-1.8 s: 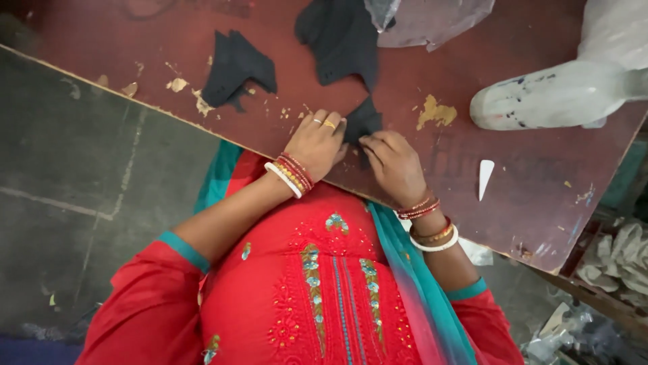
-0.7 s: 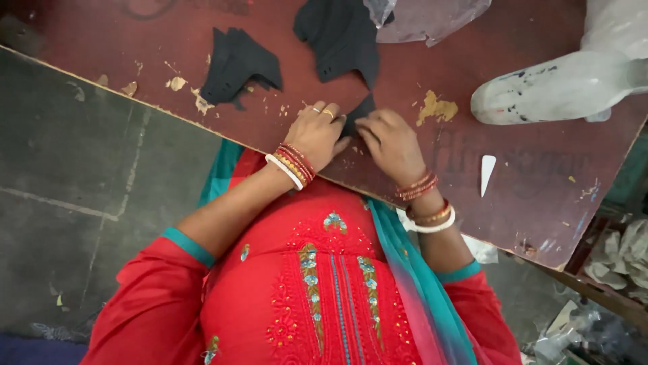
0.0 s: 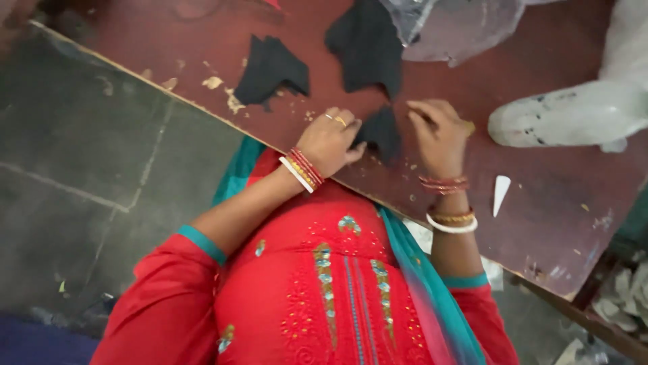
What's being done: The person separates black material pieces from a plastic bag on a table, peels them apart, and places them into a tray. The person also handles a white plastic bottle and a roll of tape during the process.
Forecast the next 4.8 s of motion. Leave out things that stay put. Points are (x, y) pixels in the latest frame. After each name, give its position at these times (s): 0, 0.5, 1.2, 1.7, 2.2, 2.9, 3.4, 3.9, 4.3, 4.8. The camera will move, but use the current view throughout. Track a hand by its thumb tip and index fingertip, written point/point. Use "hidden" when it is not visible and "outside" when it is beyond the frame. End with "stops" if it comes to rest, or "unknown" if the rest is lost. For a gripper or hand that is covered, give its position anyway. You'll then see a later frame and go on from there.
pile of black cut fabric pieces: (269, 69) (269, 69) (269, 69) (269, 69) (269, 69) (261, 85) (237, 52) (219, 42) stops
black cut fabric piece: hidden hidden hidden hidden hidden hidden hidden hidden (373, 132) (364, 117)
left hand: (359, 146)/(352, 125) (356, 148)/(353, 118) (357, 142)/(347, 124) (362, 149)/(357, 129) (355, 143)/(353, 128) (318, 120)/(322, 83) (267, 76)/(267, 49) (378, 105)/(385, 75) (353, 157)/(365, 117) (340, 139)/(342, 120)
right hand: (409, 117)/(408, 107) (391, 134)/(390, 125) (399, 154)/(398, 144) (379, 142)/(375, 134) (390, 148)/(387, 138) (416, 141)/(418, 135) (430, 131)/(429, 125) (434, 125)/(436, 118) (423, 138)/(424, 134) (377, 138)/(375, 126)

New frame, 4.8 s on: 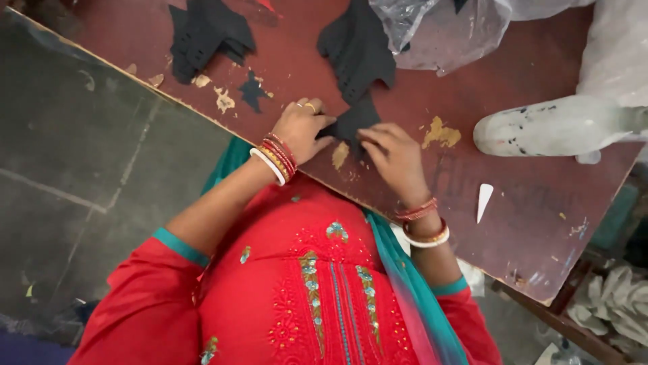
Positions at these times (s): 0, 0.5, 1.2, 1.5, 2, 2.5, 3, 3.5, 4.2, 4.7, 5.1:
black cut fabric piece: hidden hidden (356, 115) (358, 115) (354, 115) (252, 60) hidden hidden hidden hidden hidden
black cut fabric piece: hidden hidden hidden hidden hidden hidden (369, 126) (356, 130) (262, 58) hidden hidden
black cut fabric piece: hidden hidden hidden hidden hidden hidden hidden hidden (366, 135) (353, 128) (357, 126)
left hand: (330, 141)/(333, 122) (332, 138)/(334, 122) (302, 114)/(289, 86) (341, 134)/(341, 115) (334, 131)/(334, 115) (269, 73)/(255, 53) (347, 136)/(350, 114) (342, 146)/(342, 125) (292, 102)/(272, 72) (345, 140)/(339, 128) (340, 136)/(334, 119)
right hand: (367, 142)/(365, 130) (355, 151)/(351, 140) (382, 140)/(382, 129) (373, 132)/(371, 119) (368, 139)/(365, 131) (398, 137)/(399, 127) (396, 142)/(397, 133) (363, 137)/(360, 126) (397, 145)/(396, 134) (360, 123)/(358, 112) (383, 148)/(384, 138)

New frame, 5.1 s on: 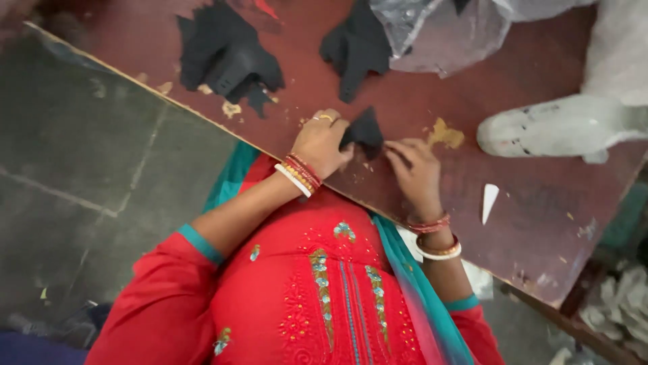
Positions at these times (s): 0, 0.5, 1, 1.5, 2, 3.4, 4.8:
black cut fabric piece: hidden hidden (372, 133) (373, 126) (271, 53) (271, 53) hidden
left hand: (347, 143)/(341, 126) (348, 98)/(326, 75) (343, 150)/(356, 125) (346, 146)/(356, 114) (380, 240)/(408, 221) (337, 148)/(328, 128) (375, 91)/(357, 70)
right hand: (391, 154)/(391, 144) (403, 145)/(405, 136) (375, 153)/(375, 143) (369, 154)/(367, 144) (419, 148)/(421, 139) (409, 136)/(411, 126) (410, 141)/(412, 131)

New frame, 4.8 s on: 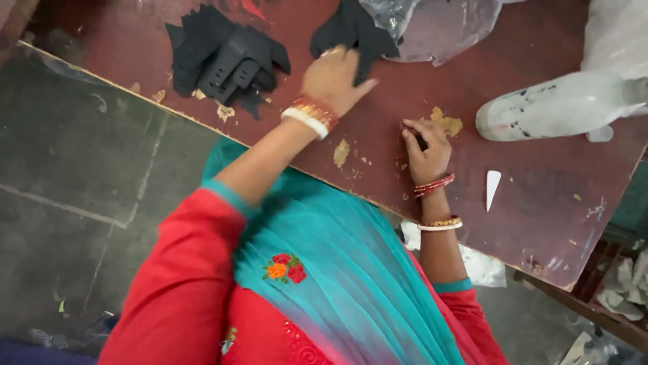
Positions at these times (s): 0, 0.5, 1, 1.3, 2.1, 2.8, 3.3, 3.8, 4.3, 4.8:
black cut fabric piece: (373, 43) (367, 118) (362, 115) (276, 62) hidden hidden hidden hidden hidden hidden
black cut fabric piece: hidden hidden hidden hidden hidden (360, 126) (359, 118) (266, 57) hidden hidden
left hand: (368, 83)/(348, 63) (348, 135)/(359, 114) (344, 128)/(351, 95) (270, 92)/(252, 50) (352, 136)/(360, 98) (340, 151)/(338, 128) (337, 146)/(335, 122) (273, 97)/(249, 65) (356, 136)/(347, 122) (353, 136)/(347, 114)
right hand: (406, 132)/(408, 122) (372, 134)/(371, 123) (373, 142)/(371, 133) (412, 138)/(415, 130) (402, 142)/(404, 137) (382, 138)/(383, 130) (352, 144)/(349, 135) (390, 151)/(392, 141) (369, 121)/(368, 112) (395, 139)/(394, 131)

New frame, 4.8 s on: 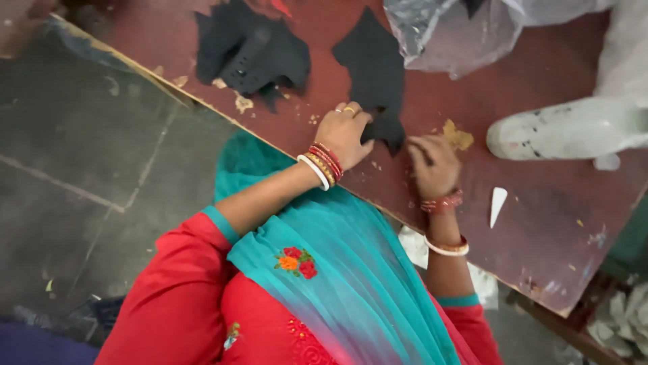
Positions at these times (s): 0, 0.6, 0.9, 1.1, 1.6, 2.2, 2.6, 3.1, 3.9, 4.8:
black cut fabric piece: hidden hidden (390, 125) (382, 131) (362, 86) hidden hidden hidden hidden hidden
black cut fabric piece: hidden hidden (399, 99) (396, 104) (396, 104) (399, 103) (390, 122) (388, 119) hidden hidden
left hand: (369, 140)/(365, 119) (335, 89)/(319, 51) (372, 140)/(374, 119) (370, 146)/(373, 125) (340, 108)/(333, 82) (388, 128)/(376, 108) (374, 139)/(378, 122) (374, 135)/(372, 120) (253, 39)/(235, 22) (368, 139)/(371, 120)
right hand: (409, 147)/(410, 140) (423, 145)/(427, 136) (409, 142)/(411, 133) (390, 139)/(388, 131) (421, 150)/(424, 143) (421, 143)/(425, 134) (394, 134)/(393, 126) (393, 129)/(391, 121) (433, 146)/(436, 138) (389, 128)/(389, 118)

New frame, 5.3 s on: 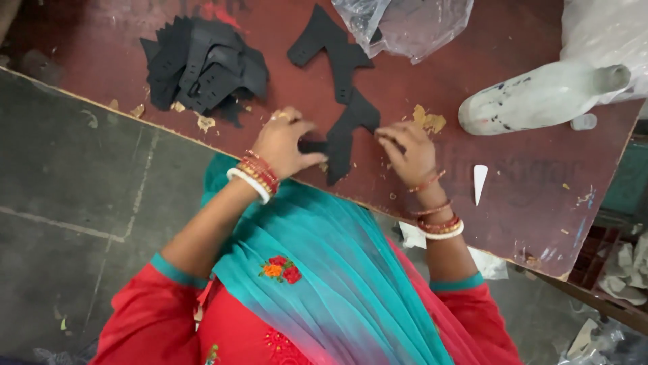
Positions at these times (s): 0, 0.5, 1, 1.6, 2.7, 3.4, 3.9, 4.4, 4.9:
black cut fabric piece: (335, 150) (335, 159) (335, 159) (305, 127) hidden hidden hidden hidden hidden
black cut fabric piece: (346, 62) (346, 62) (346, 62) (346, 62) (356, 129) (340, 115) (348, 136) stops
black cut fabric piece: (317, 33) (317, 33) (317, 33) (317, 33) (317, 33) (317, 33) (327, 37) (335, 86) (343, 86)
left hand: (322, 156)/(317, 130) (344, 132)/(336, 117) (333, 119)/(330, 103) (289, 140)/(284, 117) (340, 136)/(352, 108) (337, 131)/(347, 72) (320, 66)/(313, 47) (324, 109)/(326, 91) (331, 112)/(328, 91)
right hand: (380, 140)/(378, 133) (360, 125)/(356, 116) (407, 132)/(409, 122) (405, 134)/(408, 125) (383, 135)/(384, 127) (348, 116)/(347, 107) (387, 131)/(386, 121) (343, 91)/(342, 84) (385, 106)/(384, 97)

